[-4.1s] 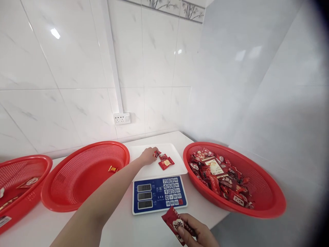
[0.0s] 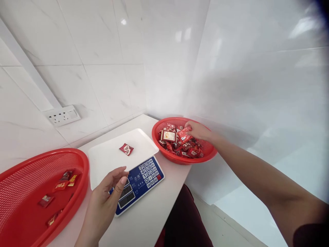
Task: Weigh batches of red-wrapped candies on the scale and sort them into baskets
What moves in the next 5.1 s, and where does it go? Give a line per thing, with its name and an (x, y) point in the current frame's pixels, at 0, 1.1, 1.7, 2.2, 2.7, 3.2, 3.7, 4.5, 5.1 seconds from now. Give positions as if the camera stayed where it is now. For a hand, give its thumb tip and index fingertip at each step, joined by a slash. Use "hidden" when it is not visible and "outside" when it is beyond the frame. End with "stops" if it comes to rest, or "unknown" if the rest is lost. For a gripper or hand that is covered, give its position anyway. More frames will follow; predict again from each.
red packet with gold print: (185, 134) (118, 154) (118, 151) stops
red packet with lettering: hidden hidden hidden hidden hidden (184, 127) (168, 135) (132, 147) (136, 154)
left hand: (125, 177)/(124, 169) (101, 174)/(102, 166) (115, 173)/(113, 167) (122, 176)/(119, 169) (120, 176)/(118, 168) (120, 177)/(118, 169) (118, 177)/(118, 168) (107, 178)/(107, 168) (106, 179)/(107, 168)
right hand: (188, 132)/(186, 128) (118, 165)/(117, 157) (186, 144)/(185, 130) (185, 143)/(184, 133) unknown

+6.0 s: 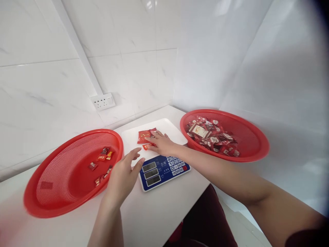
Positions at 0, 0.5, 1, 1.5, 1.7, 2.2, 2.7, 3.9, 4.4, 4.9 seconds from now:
white packet with red hearts: hidden hidden hidden (183, 129) (159, 133) (152, 136) stops
left hand: (141, 158)/(140, 149) (145, 158)/(142, 150) (145, 159)/(143, 151) (143, 158)/(142, 150) (140, 158)/(139, 149) (132, 157)/(131, 148) (136, 157)/(136, 150) (140, 159)/(142, 152) (147, 161)/(148, 151) (163, 141)/(159, 133)
right hand: (146, 147)/(144, 137) (219, 136)/(217, 132) (225, 135)/(222, 132) (186, 126)/(182, 123) (162, 130)/(158, 125) (159, 145)/(151, 139) (188, 164)/(182, 157) (181, 179)/(174, 171) (184, 168)/(179, 158) (169, 198)/(164, 199)

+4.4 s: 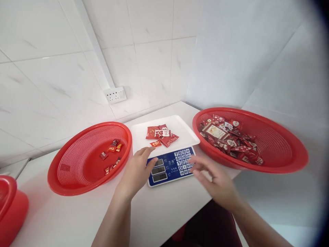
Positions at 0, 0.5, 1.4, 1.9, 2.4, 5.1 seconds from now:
red plastic basket: (90, 158) (90, 158) (90, 158) (90, 158) (90, 158) (84, 183)
dark red packet with white emblem: (163, 128) (165, 127) (169, 126) (168, 124) (167, 124) (165, 125)
left hand: (156, 157)/(157, 148) (174, 139)/(170, 130) (171, 133)/(169, 131) (180, 141)/(174, 142) (177, 139)/(171, 129) (22, 184)/(47, 176)
right hand: (195, 170)/(191, 159) (176, 197)/(170, 197) (179, 199)/(172, 198) stops

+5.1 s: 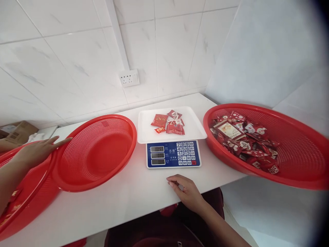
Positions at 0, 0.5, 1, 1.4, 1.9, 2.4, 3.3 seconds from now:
red packet with gold print: (159, 120) (159, 120) (159, 120) (159, 120) (159, 120) (148, 118) (131, 117)
small orange-red candy: (160, 130) (160, 130) (157, 127) (136, 128) (109, 130) stops
red packet with lettering: (175, 128) (175, 128) (175, 128) (173, 127) (133, 130) (86, 156) (86, 156)
left hand: (51, 141)/(68, 140) (95, 118)/(97, 117) (161, 128)/(163, 126) (128, 151)/(129, 141) (118, 167)/(125, 156) stops
right hand: (171, 183)/(166, 181) (170, 181)/(165, 181) (172, 178)/(167, 179) (177, 131)/(173, 124) (138, 131)/(136, 119) (154, 119)/(150, 117) (135, 122)/(132, 120)

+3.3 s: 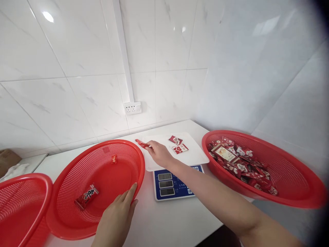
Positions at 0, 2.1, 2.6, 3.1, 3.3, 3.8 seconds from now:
red packet with gold print: (142, 144) hidden hidden (115, 194) stops
red packet with white spots: hidden hidden (260, 159) (234, 144) (194, 143) (166, 151)
small dark red candy: hidden hidden hidden (225, 147) (189, 148) (178, 142)
right hand: (146, 149)/(141, 146) (246, 167)/(245, 154) (255, 163)/(254, 160) (225, 147)/(230, 152) (189, 148)/(193, 148) (181, 143)/(179, 144)

